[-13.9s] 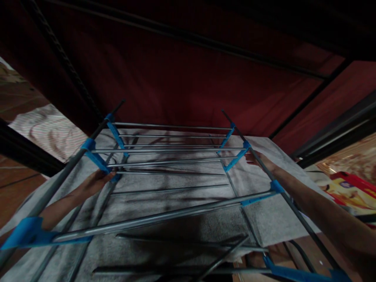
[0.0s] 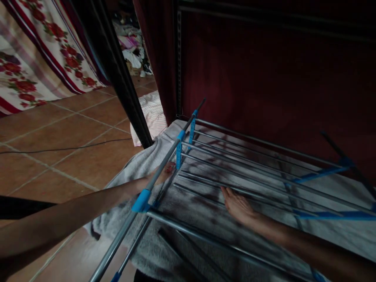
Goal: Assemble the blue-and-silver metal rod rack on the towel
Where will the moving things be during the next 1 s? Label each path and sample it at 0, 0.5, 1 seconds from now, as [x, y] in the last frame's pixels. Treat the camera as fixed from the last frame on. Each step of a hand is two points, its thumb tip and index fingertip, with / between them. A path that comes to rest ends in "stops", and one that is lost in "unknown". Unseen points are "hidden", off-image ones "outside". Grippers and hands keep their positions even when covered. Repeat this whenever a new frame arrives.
right hand: [230, 200]/[222, 188] [226, 192]/[219, 189] [225, 191]/[222, 191]

